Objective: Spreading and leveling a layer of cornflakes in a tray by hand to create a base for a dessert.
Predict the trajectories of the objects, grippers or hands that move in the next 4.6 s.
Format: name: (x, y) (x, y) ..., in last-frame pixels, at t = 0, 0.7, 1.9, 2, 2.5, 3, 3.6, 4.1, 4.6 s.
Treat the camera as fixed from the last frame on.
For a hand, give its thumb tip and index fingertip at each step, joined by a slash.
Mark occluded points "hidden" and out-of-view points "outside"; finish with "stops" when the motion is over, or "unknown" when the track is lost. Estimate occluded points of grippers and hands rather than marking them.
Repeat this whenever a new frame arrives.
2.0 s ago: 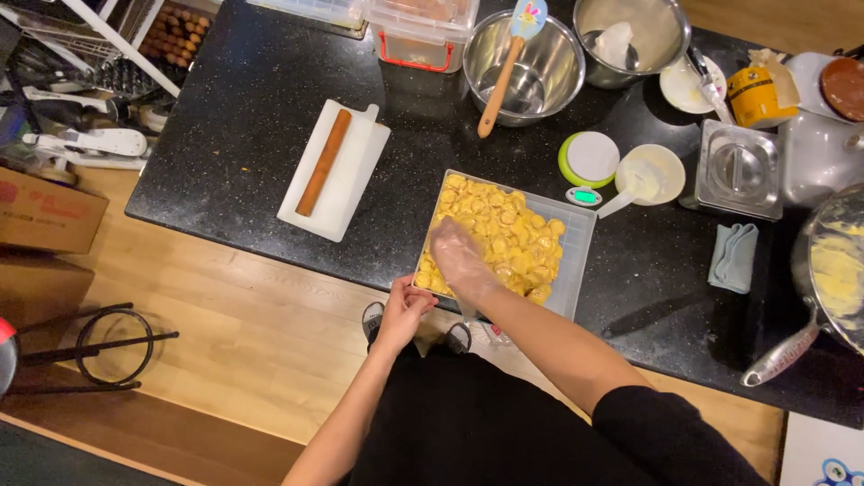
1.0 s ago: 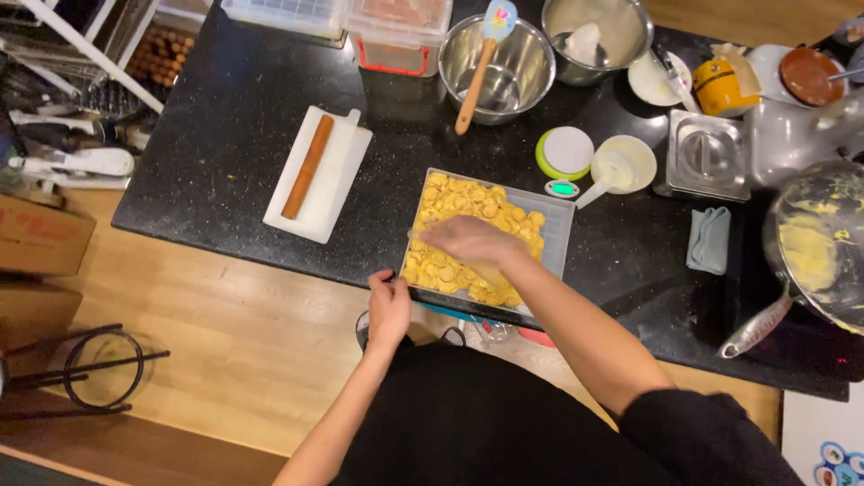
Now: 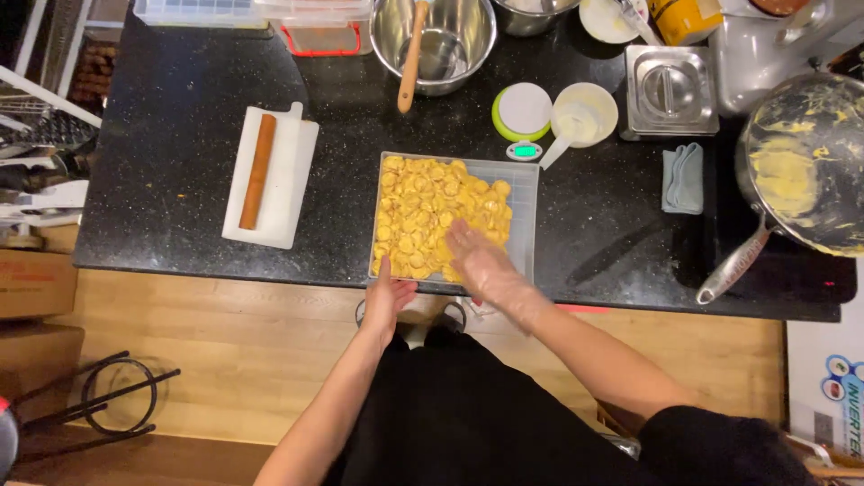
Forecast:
left hand: (387, 252)/(398, 277) (360, 183)/(387, 205) (386, 237)/(398, 240) (381, 227)/(400, 236) (372, 215)/(403, 232) (354, 217)/(392, 220) (341, 219)/(390, 223) (344, 219)/(391, 222) (348, 218)/(391, 221)
right hand: (452, 263)/(446, 235) (405, 250)/(427, 217) (424, 233)/(424, 226) (420, 234)/(420, 227) (422, 240)/(425, 240) (400, 235)/(390, 205) (388, 213)/(395, 216) (395, 205)/(385, 187) (408, 259)/(399, 237)

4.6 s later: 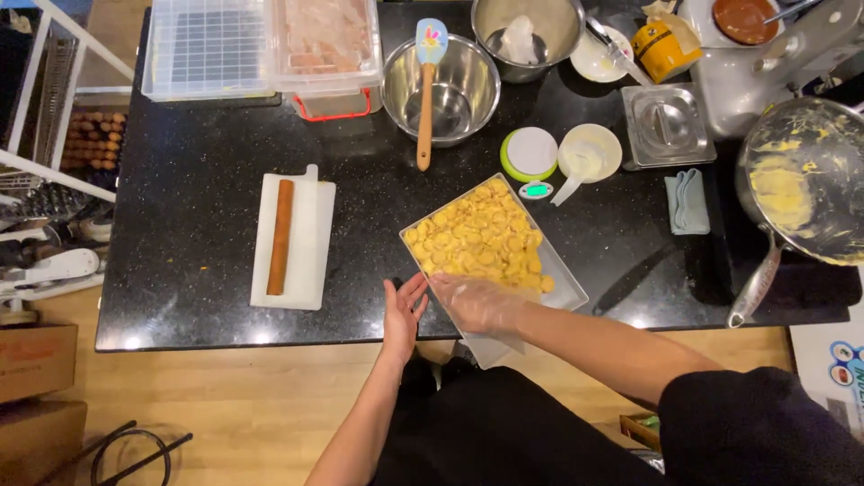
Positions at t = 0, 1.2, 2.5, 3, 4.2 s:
left hand: (384, 278)/(421, 273) (406, 316)/(421, 325) (390, 314)/(419, 325) (390, 315)/(420, 326) (362, 324)/(404, 324)
right hand: (443, 309)/(430, 287) (430, 304)/(434, 257) (413, 314)/(424, 264) (407, 276)/(431, 233) (421, 349)/(424, 304)

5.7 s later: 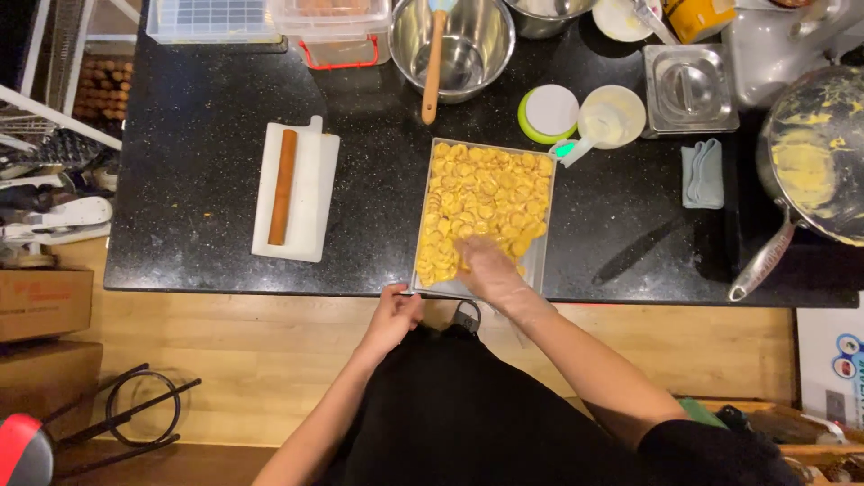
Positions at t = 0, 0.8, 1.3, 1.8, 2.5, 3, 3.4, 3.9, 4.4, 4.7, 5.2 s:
left hand: (418, 296)/(407, 292) (399, 273)/(414, 283) (394, 275)/(412, 282) (390, 273)/(414, 283) (385, 276)/(416, 284) (385, 274)/(415, 285) (380, 271)/(414, 284) stops
right hand: (458, 273)/(454, 248) (439, 275)/(444, 277) (442, 265)/(450, 266) (426, 274)/(436, 265) (421, 278)/(424, 274) (424, 277)/(428, 276) (451, 294)/(452, 283) (441, 291)/(449, 275) (464, 265)/(459, 261) (467, 273)/(460, 270) (471, 295)/(473, 299)

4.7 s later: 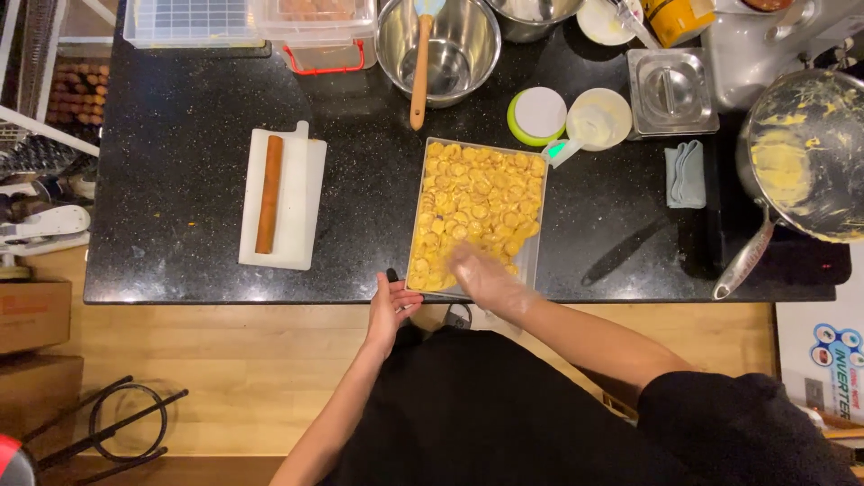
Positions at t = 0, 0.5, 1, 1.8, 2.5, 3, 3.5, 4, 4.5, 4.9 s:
left hand: (376, 273)/(407, 284) (377, 272)/(408, 284) (376, 272)/(407, 282) (376, 276)/(408, 284) (376, 273)/(408, 283) (367, 277)/(408, 283) (364, 292)/(408, 300) (431, 297)/(445, 313) (539, 332)/(525, 350) (408, 268)/(417, 290)
right hand: (460, 277)/(454, 274) (465, 298)/(467, 302) (465, 286)/(467, 283) (470, 270)/(475, 270) (436, 282)/(444, 277) (408, 312)/(424, 277) (404, 309)/(419, 261) (469, 223)/(447, 210) (528, 182)/(514, 176) (481, 249)/(480, 214)

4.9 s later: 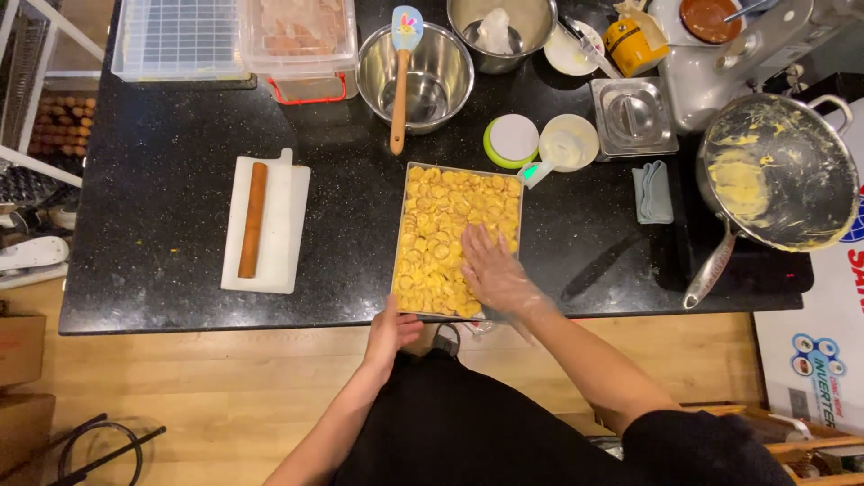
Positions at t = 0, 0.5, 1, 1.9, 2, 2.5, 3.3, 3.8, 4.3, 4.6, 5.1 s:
rectangular tray of yellow cornflake mixture: (456, 243) (428, 251) stops
left hand: (391, 290)/(401, 312) (327, 209)/(349, 232) (523, 319)/(505, 330) (346, 256)/(343, 251) (345, 256)/(344, 251) (339, 260)/(344, 251) (341, 257)/(344, 249) (345, 255)/(344, 249) (345, 252)/(343, 247) (345, 249)/(339, 245) (348, 257)/(341, 248)
right hand: (462, 270)/(460, 236) (396, 248)/(416, 275) (547, 213)/(502, 200) (420, 244)/(427, 213) (411, 248)/(422, 213) (430, 248)/(442, 205) (452, 224)/(450, 217) (429, 226)/(430, 225) (431, 188)/(434, 191) (438, 213)/(441, 211) (465, 205)/(471, 211)

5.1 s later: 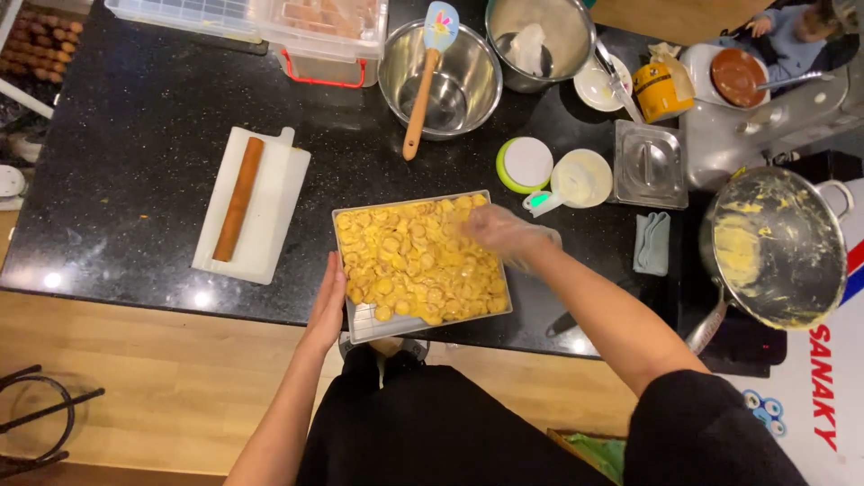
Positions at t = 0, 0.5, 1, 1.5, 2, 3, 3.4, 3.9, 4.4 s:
left hand: (338, 269)/(331, 253) (341, 271)/(331, 254) (330, 270)/(327, 256) (328, 314)/(340, 312) (334, 315)/(350, 323) (311, 323)/(344, 318) stops
right hand: (470, 230)/(473, 236) (449, 267)/(458, 268) (441, 299)/(442, 296) (409, 330)/(414, 328) (383, 280)/(392, 278) (340, 304)/(348, 300) (321, 337)/(337, 349) (335, 322)/(347, 300) (332, 294)/(343, 298)

